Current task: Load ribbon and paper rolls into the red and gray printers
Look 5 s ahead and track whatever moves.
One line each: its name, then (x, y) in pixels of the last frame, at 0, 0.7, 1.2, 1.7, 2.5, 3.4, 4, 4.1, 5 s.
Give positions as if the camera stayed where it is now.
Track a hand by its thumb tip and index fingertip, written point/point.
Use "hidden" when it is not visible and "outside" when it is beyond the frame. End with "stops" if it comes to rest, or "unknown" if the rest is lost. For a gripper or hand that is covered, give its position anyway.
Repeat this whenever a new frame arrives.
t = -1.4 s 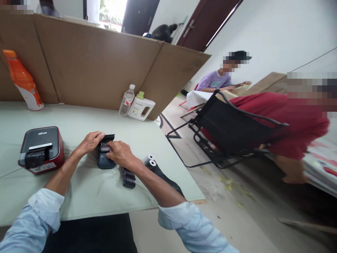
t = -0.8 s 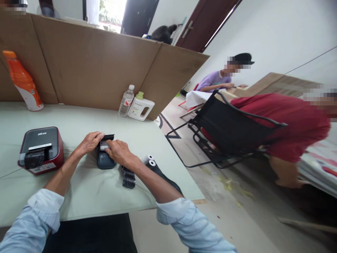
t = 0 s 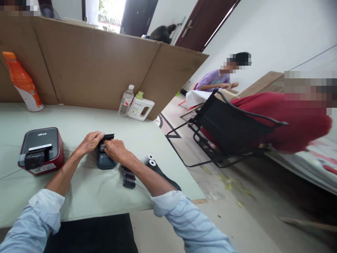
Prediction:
left hand: (105, 133)/(100, 141) (105, 134)/(99, 141) (105, 134)/(99, 141) (105, 134)/(99, 141) (105, 134)/(99, 141) (104, 143)/(107, 140) (104, 152)/(108, 145) stops
right hand: (105, 149)/(105, 146) (106, 149)/(105, 151) (107, 148)/(104, 149) (106, 151)/(104, 149) (108, 153)/(105, 152) (110, 158)/(105, 159) (109, 160)/(103, 161) (109, 160)/(103, 160) (114, 156)/(110, 149)

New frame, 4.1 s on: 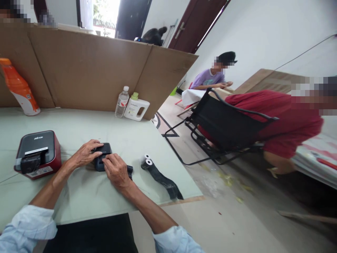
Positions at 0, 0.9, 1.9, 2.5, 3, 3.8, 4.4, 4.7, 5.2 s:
small gray printer: (102, 156) (103, 156) (102, 153) (115, 140) (128, 136) (128, 139) stops
small black ribbon roll: (130, 171) (130, 171) (130, 171) (130, 171) (130, 171) (130, 171) (134, 169) (135, 167) (138, 171)
white roll with long black strip: (146, 157) (146, 157) (146, 157) (146, 157) (146, 157) (146, 157) (146, 157) (146, 157) (150, 152)
left hand: (101, 153)/(105, 146) (100, 153)/(104, 145) (99, 148)/(95, 140) (114, 137)/(109, 128) (128, 133)/(126, 126) (120, 152)/(124, 145) (131, 169)/(134, 161) (130, 176)/(134, 169) (138, 168)/(139, 167)
right hand: (106, 162)/(101, 162) (111, 158)/(107, 151) (111, 156)/(108, 147) (123, 143)/(121, 134) (135, 138)/(133, 137) (128, 168)/(127, 159) (148, 162)/(144, 155) (152, 167)/(153, 161) (148, 154)/(150, 152)

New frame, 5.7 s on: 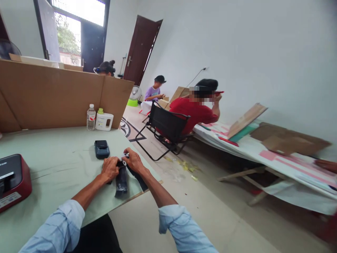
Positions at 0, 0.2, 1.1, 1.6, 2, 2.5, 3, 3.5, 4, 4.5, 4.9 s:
red printer with black lid: (14, 181) (14, 181) (14, 181) (14, 181) (14, 181) (52, 177) (64, 178) stops
white-core roll with wide glossy black ribbon: (121, 167) (115, 165) (113, 169) stops
white roll with long black strip: (127, 155) (122, 159) (118, 165) stops
left hand: (116, 168)/(119, 164) (111, 167)/(114, 163) (105, 175)/(108, 173) (73, 184)/(75, 172) outside (46, 197)/(43, 176) (49, 201)/(48, 171) (50, 197)/(53, 174) (50, 196)/(50, 183) (52, 196)/(53, 185) (47, 188)/(50, 181)
right hand: (123, 158)/(124, 154) (120, 162)/(119, 158) (120, 168)/(114, 159) (109, 168)/(109, 158) (32, 201)/(36, 174) (57, 196)/(61, 171) (70, 193)/(76, 168) (74, 187)/(61, 183) (75, 187)/(64, 181) (75, 189)/(64, 179) (73, 182)/(63, 178)

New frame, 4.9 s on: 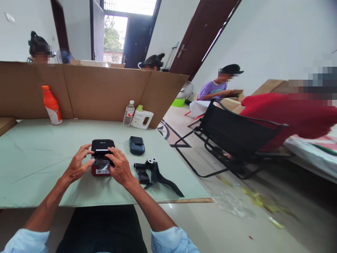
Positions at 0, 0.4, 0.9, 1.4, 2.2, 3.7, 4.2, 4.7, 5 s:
red printer with black lid: (103, 157) (102, 158) (102, 156) (101, 157) (103, 150) stops
white-core roll with short black strip: (102, 166) (102, 166) (102, 161) (101, 159) (101, 157) (158, 136) (172, 147) (155, 178) (157, 198)
left hand: (93, 160)/(95, 156) (92, 150)/(97, 144) (95, 147)/(98, 142) (94, 149)/(99, 141) (88, 145)/(93, 141) (146, 147)/(140, 148) (158, 157)/(153, 155) (147, 180)/(151, 179) (143, 191)/(154, 191)
right hand: (111, 163)/(103, 157) (110, 155)/(105, 155) (110, 156)/(102, 157) (108, 157)/(101, 156) (107, 154)/(99, 153) (159, 131)/(154, 133) (181, 143)/(176, 147) (160, 179)/(155, 172) (165, 193)/(165, 193)

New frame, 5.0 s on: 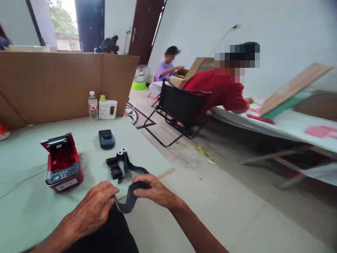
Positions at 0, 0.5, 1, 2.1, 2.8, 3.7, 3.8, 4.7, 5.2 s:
white-core roll with wide glossy black ribbon: (120, 155) (120, 155) (120, 155) (118, 166) (68, 173) (69, 177) (69, 177) (68, 181) (71, 182)
white-core roll with short black strip: (128, 198) (130, 141) (128, 151) (122, 151) stops
left hand: (112, 199)/(123, 194) (123, 136)/(127, 134) (128, 144)/(129, 143) (115, 160)/(124, 158) (54, 172)/(64, 165) (54, 173)/(65, 170) (54, 173)/(65, 170) (45, 168)/(56, 167) unknown
right hand: (133, 193)/(134, 191) (148, 145)/(148, 150) (144, 161)/(145, 167) (129, 170)/(128, 157) (75, 164)/(64, 166) (73, 170)/(65, 172) (72, 170)/(66, 172) (79, 176)/(64, 175) (78, 174)/(67, 174)

